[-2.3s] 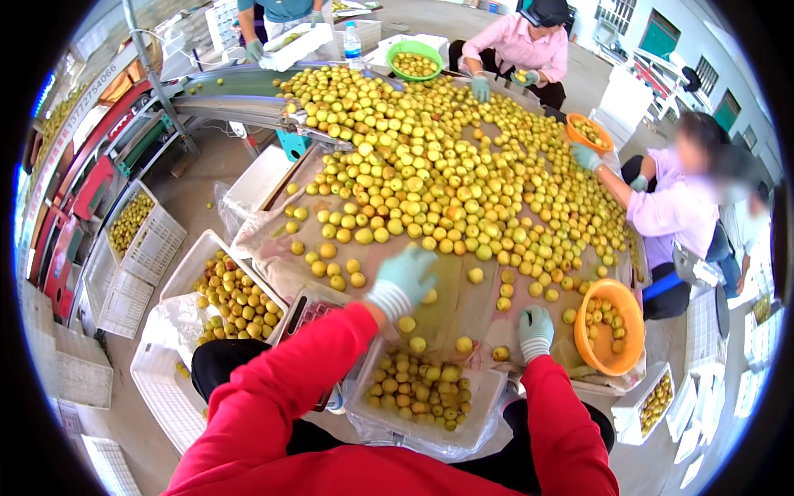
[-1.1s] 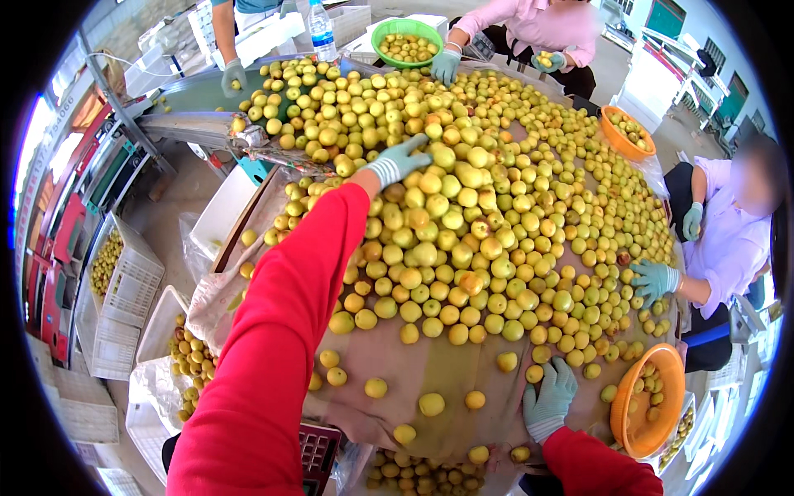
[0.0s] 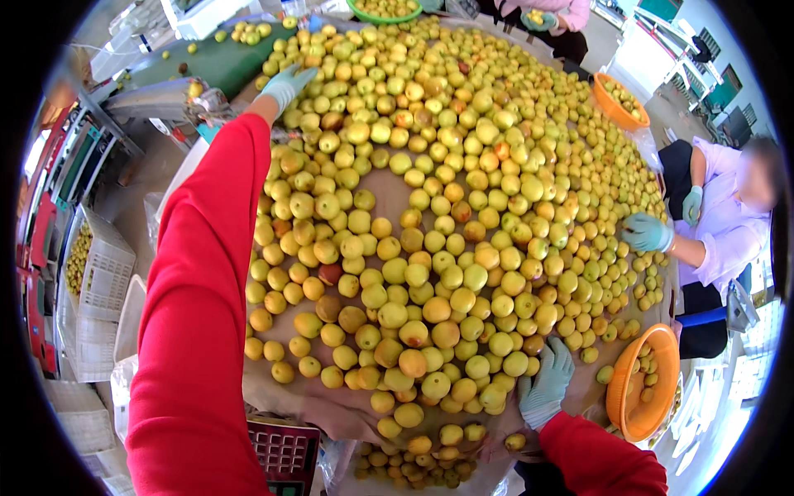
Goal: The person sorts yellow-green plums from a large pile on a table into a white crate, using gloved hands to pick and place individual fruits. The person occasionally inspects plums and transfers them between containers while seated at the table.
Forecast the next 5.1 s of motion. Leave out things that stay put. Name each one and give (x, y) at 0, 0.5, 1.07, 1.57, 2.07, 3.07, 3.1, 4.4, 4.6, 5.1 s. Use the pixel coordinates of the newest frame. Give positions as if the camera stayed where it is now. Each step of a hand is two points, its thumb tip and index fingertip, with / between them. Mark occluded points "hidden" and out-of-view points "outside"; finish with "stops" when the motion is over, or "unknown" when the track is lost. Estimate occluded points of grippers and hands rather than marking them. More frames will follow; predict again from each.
left hand: (317, 69)/(300, 64) (495, 130)/(493, 122) (576, 318)/(577, 271) (377, 471)/(361, 439) (379, 484)/(365, 457) (403, 472)/(405, 448) (406, 463)/(408, 440) (458, 434)/(473, 420) (443, 343)/(433, 303) (463, 453)/(479, 426)
right hand: (524, 375)/(544, 345) (526, 375)/(548, 344) (531, 344)/(548, 322) (507, 300)/(513, 275) (468, 368)/(466, 337) (529, 398)/(533, 395) (524, 399)/(529, 397) (522, 410)/(526, 405) stops

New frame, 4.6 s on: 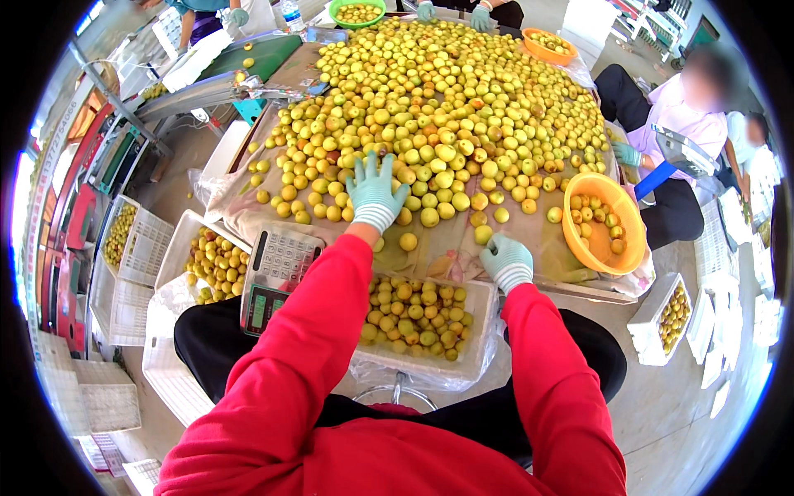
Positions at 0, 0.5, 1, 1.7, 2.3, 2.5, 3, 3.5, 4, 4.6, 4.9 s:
handful of yellow plums: hidden hidden hidden hidden hidden hidden (407, 221) (379, 191) (355, 259) (375, 290) (377, 298)
left hand: (406, 190)/(393, 163) (447, 296)/(449, 255) (422, 280)/(419, 257) (411, 227)/(415, 221) (406, 245)/(417, 220) (404, 200)/(409, 189) (412, 228)/(407, 215) (379, 192)/(374, 185) (368, 228)/(373, 238) (384, 276)/(395, 278) (393, 283)/(402, 280)
right hand: (487, 251)/(492, 251) (489, 251)/(494, 250) (489, 251)/(495, 250) (492, 253)/(497, 253) (490, 256)/(495, 256) (491, 258)/(496, 258) (492, 257)/(496, 257) (490, 257)/(494, 257) (466, 164)/(471, 140) (415, 272)/(419, 237) (473, 187)/(473, 174)

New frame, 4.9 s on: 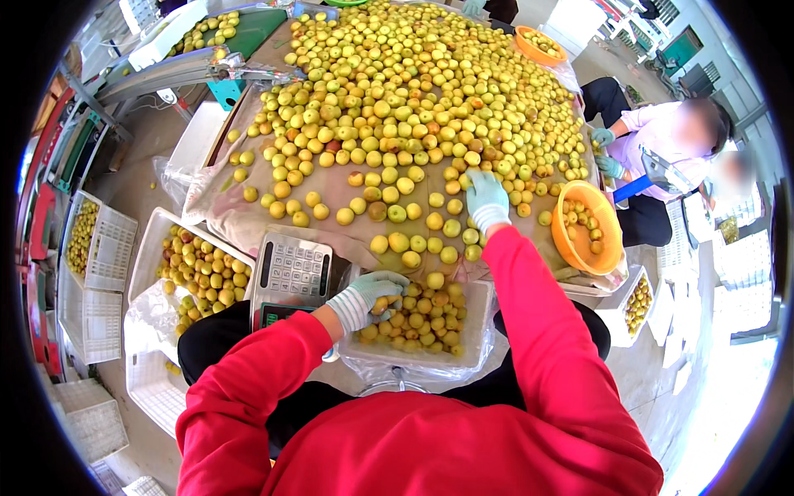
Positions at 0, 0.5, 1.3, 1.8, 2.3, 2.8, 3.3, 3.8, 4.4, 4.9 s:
handful of yellow plums: (383, 303) (384, 297) (394, 302) (395, 307) (392, 300) (394, 257) (531, 260) hidden hidden hidden
left hand: (400, 287)/(406, 282) (393, 272)/(401, 284) (399, 276)/(411, 289) (401, 277)/(406, 298) (400, 272)/(408, 292) (385, 225)/(398, 235) (542, 269)/(539, 235) (415, 238)/(406, 208) (437, 280)/(438, 247) (477, 258)/(477, 242)
right hand: (469, 187)/(468, 174) (464, 236)/(466, 230) (449, 252)/(458, 231) (452, 139)/(454, 128) (443, 189)/(442, 176) (442, 228)/(430, 231) (545, 255)/(530, 238) (534, 222)/(529, 216) (496, 243)/(497, 248) (498, 245)/(500, 253)

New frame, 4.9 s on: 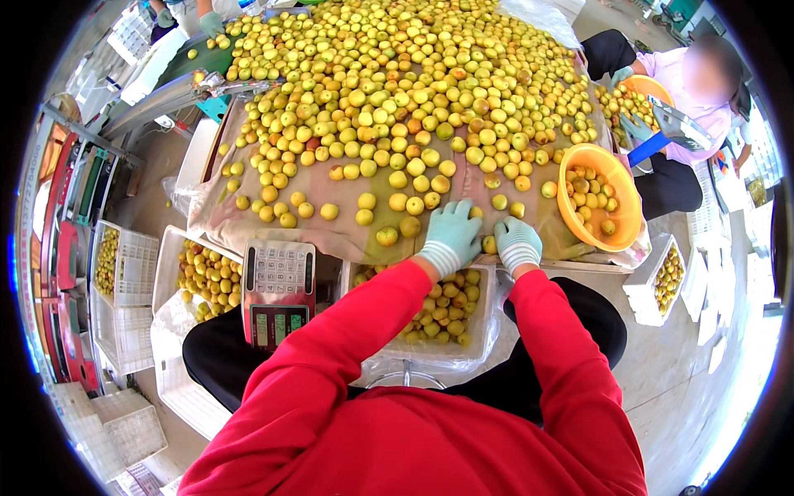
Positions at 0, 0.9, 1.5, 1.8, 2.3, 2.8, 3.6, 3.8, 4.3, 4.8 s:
left hand: (476, 240)/(475, 223) (437, 267)/(439, 247) (395, 209)/(375, 177) (392, 208)/(374, 176) stops
right hand: (500, 224)/(505, 232) (478, 224)/(484, 219) (478, 167)/(507, 147) (404, 208)/(412, 181) (476, 186)/(475, 181) (521, 177)/(519, 172) (417, 228)/(415, 225) (463, 204)/(467, 206) (495, 152)/(510, 135) (487, 139)/(483, 140)

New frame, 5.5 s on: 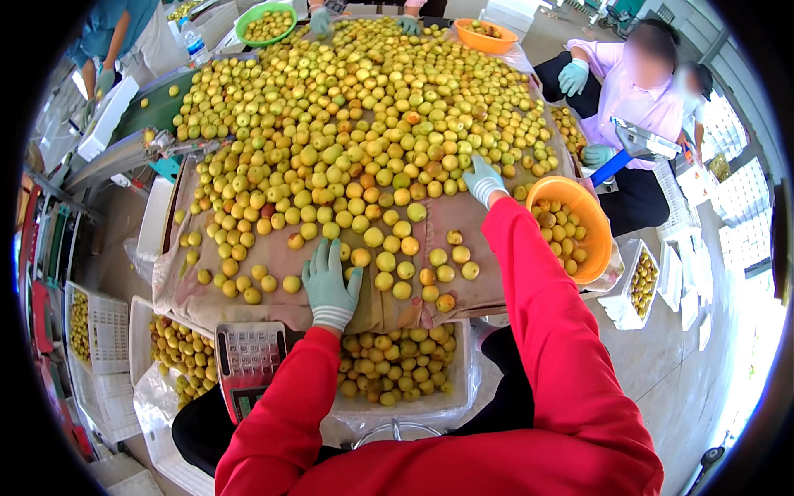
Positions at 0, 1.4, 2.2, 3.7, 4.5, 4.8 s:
left hand: (357, 271)/(335, 242) (356, 266)/(334, 240) (346, 266)/(335, 240) (343, 263)/(332, 240) (346, 262)/(335, 240) (350, 264)/(336, 245)
right hand: (465, 173)/(472, 158) (476, 204)/(470, 200) (383, 269)/(375, 266) (363, 307)/(367, 286) (415, 286)/(418, 268) (457, 238)/(460, 226)

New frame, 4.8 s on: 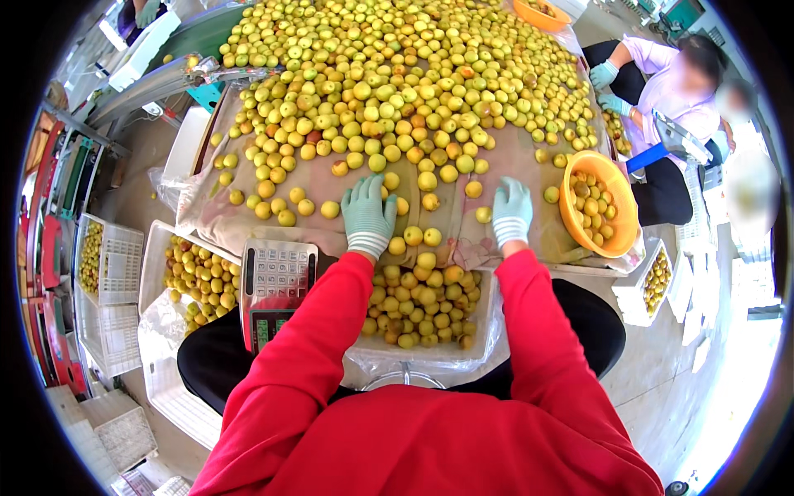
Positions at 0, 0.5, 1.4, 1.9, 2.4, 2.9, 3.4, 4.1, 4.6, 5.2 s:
left hand: (392, 199)/(381, 178) (409, 223)/(403, 211) (435, 180)/(427, 151) (401, 198)/(382, 163) (336, 123)/(313, 103) (392, 175)/(374, 145) (426, 263)/(410, 222) (414, 243)/(416, 229) (412, 194)/(418, 186) (277, 138)/(260, 114)
right hand: (498, 192)/(502, 182) (491, 184)/(507, 167) (494, 185)/(509, 168) (491, 185)/(508, 168) stops

